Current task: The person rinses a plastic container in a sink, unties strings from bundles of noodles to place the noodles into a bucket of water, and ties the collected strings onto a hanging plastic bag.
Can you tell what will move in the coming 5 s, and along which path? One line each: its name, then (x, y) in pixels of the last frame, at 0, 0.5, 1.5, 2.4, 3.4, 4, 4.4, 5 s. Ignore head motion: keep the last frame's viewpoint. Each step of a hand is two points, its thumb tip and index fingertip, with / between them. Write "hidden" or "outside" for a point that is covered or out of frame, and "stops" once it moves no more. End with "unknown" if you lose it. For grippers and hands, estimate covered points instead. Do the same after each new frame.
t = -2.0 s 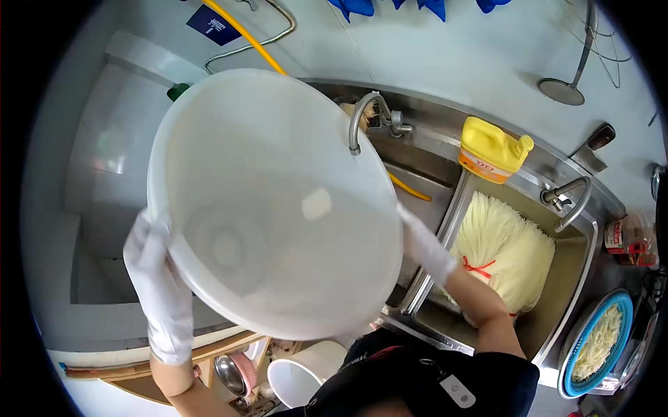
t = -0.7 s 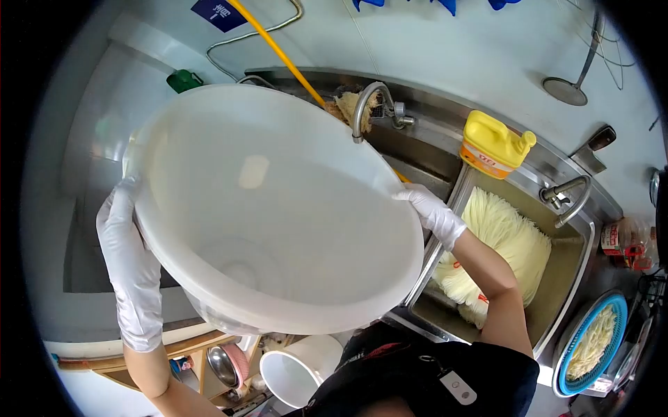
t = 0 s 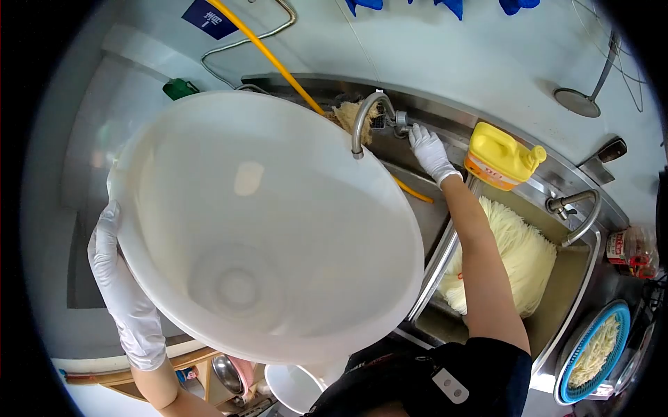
large white plastic bucket: (266, 229) (259, 231) (179, 386) (172, 363) (220, 226) (235, 206) (228, 205) (234, 206)
left hand: (108, 202)/(136, 197) (111, 212)/(136, 205) (176, 410)/(175, 399) (144, 394)/(139, 383) (275, 318)/(247, 321) (313, 297)/(289, 293) (328, 307)/(308, 309) (343, 327)/(341, 320)
right hand: (418, 143)/(414, 130) (409, 120)/(416, 128) (135, 338)/(139, 318) (195, 255)/(205, 239) (322, 217)/(321, 220) (322, 217)/(323, 214) (310, 214)/(310, 214) (307, 215)/(305, 217)

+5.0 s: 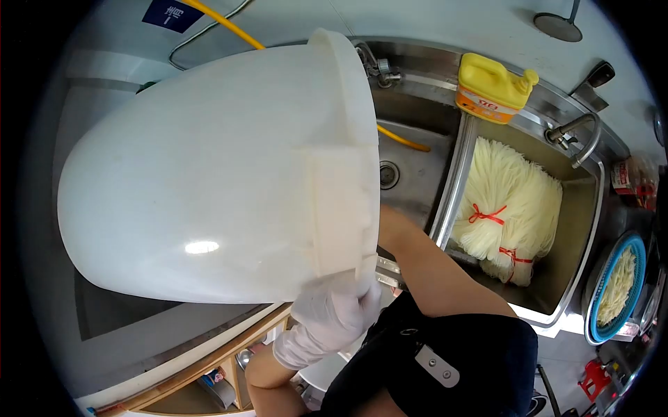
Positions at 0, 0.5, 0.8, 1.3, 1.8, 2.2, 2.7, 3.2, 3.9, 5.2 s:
large white plastic bucket: (224, 177) (206, 175) (210, 191) (135, 236) (118, 229) (111, 225) (108, 233) (102, 224) (117, 212) (217, 198)
metal valve lever: hidden hidden hidden (126, 20) outside outside outside outside outside hidden
left hand: (366, 277)/(363, 263) (335, 281)/(321, 283) (282, 280)/(258, 290) (231, 267)/(217, 268) (218, 262)/(200, 260) (215, 260)/(199, 259) (218, 264)/(201, 267) (206, 253)/(193, 256) (214, 251)/(192, 251) (344, 300)/(317, 304)
right hand: (303, 179)/(302, 183) (299, 171)/(298, 177) (297, 174)/(297, 170) (288, 135)/(303, 128) outside outside (211, 79)/(223, 65) outside (264, 125)/(268, 109) (298, 224)/(286, 222)

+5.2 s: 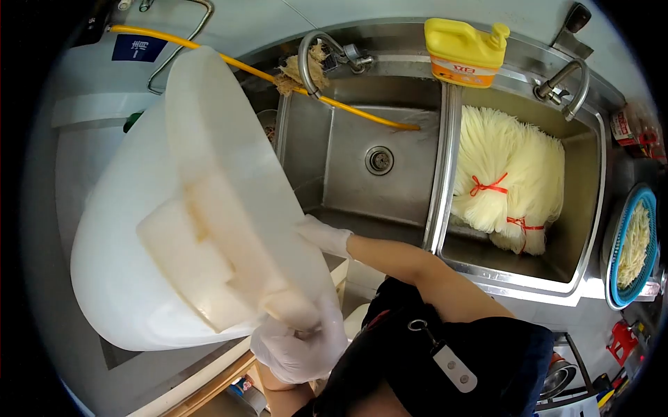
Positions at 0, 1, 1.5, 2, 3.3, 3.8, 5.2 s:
large white plastic bucket: (198, 214) (206, 230) (231, 343) (308, 386) (375, 274) (380, 283) (380, 283)
left hand: (323, 297)/(291, 305) (242, 359)/(229, 367) outside outside (368, 307)/(363, 305) (449, 260)/(449, 252) (471, 192)/(472, 189)
right hand: (291, 224)/(280, 224) (309, 226)/(305, 231) (270, 205)/(278, 189) (325, 294)/(336, 274) (410, 289)/(411, 287) (490, 182)/(488, 181) (495, 185)/(495, 181)

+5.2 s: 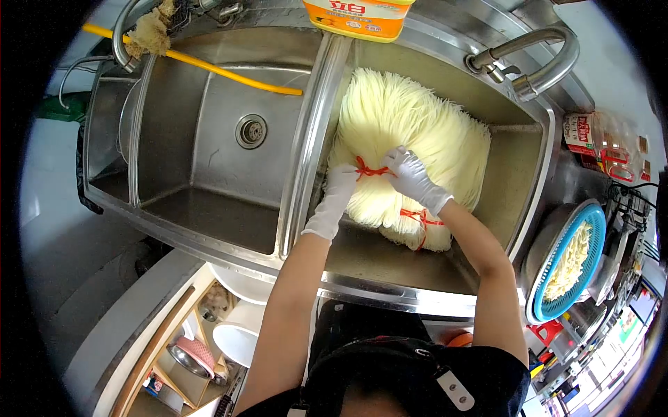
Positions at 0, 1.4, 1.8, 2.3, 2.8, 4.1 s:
bundle of pale noodles: (380, 144) (374, 143) (378, 143) (383, 145) (403, 216) (414, 218)
red string: (371, 170) (367, 171) (377, 171) (377, 178) (439, 238) (436, 234)
left hand: (355, 176)/(357, 172) (357, 172)/(359, 164) (366, 167)/(362, 168) (372, 169)/(368, 170) (430, 232)/(428, 232) (435, 237)/(436, 240)
right hand: (387, 171)/(388, 166) (383, 167)/(381, 164) (393, 168)/(393, 164) (387, 180)/(390, 181) (451, 213)/(454, 228) (444, 239)/(444, 240)

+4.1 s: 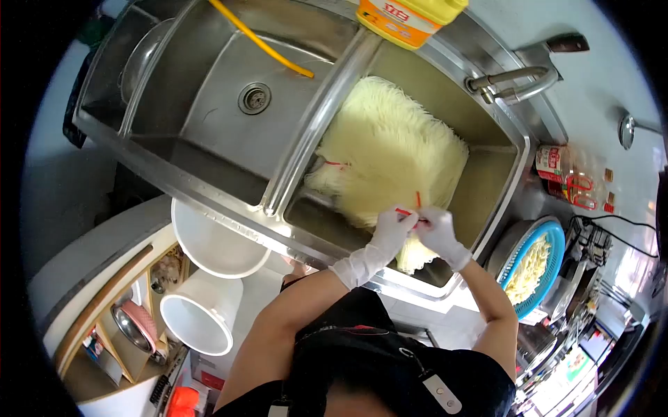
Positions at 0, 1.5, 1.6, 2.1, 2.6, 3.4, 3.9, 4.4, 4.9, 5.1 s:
bundle of pale noodles: (397, 198) (298, 293) (259, 280) (243, 200) (250, 210) stops
bundle of pale noodles: (420, 177) (420, 177) (420, 177) (420, 177) (420, 177) (406, 183) stops
red string: (414, 215) (135, 410) (110, 388) (216, 223) (155, 276) (247, 297) (381, 186) (370, 202) (359, 216) hidden
left hand: (415, 215)/(415, 219) outside (115, 410)/(113, 407) (220, 224)/(219, 228) (108, 326)/(104, 325) (164, 335)/(156, 319) (384, 190)/(379, 190) (389, 202)/(387, 200) (389, 202)/(388, 200) (390, 197)/(389, 195)
right hand: (421, 221)/(422, 221) (157, 409)/outside (131, 389)/(132, 398) (251, 324)/(251, 316) (344, 271)/(344, 265) (399, 207)/(400, 203) (399, 216)/(399, 214) (393, 206)/(395, 203) stops

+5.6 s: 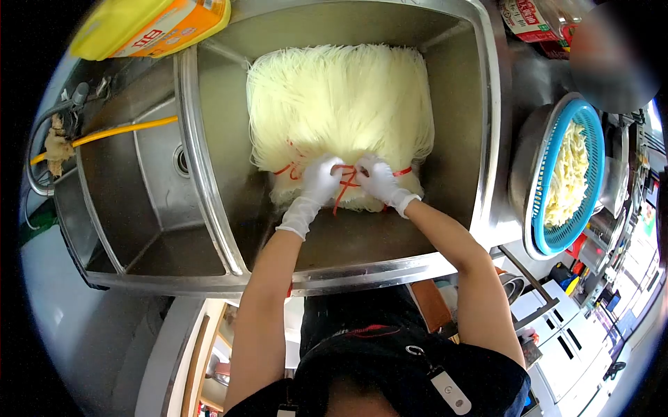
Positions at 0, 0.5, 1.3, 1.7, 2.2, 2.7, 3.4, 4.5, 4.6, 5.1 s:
bundle of pale noodles: (357, 146) (342, 149) (348, 155) (343, 234) (285, 378) outside (213, 364) (240, 285) stops
red string: hidden hidden hidden hidden (286, 373) (246, 400) hidden (235, 360) (227, 381) (215, 398)
red string: (347, 177) (331, 179) (341, 177) (340, 274) outside outside (221, 389) (198, 360) (201, 376) (214, 398)
left hand: (341, 167)/(342, 165) (322, 154)/(320, 164) (333, 160)/(354, 158) (341, 216)/(378, 192) (287, 406)/(323, 366) outside (218, 372)/(216, 359) (234, 358)/(236, 353) (225, 379)/(227, 375) (217, 395)/(216, 392)
right hand: (358, 173)/(359, 170) (344, 171)/(349, 171) (350, 170)/(355, 176) (383, 257)/(395, 264) outside outside (213, 392)/(209, 391) (201, 356)/(203, 352) (206, 373)/(206, 369) (225, 401)/(212, 394)

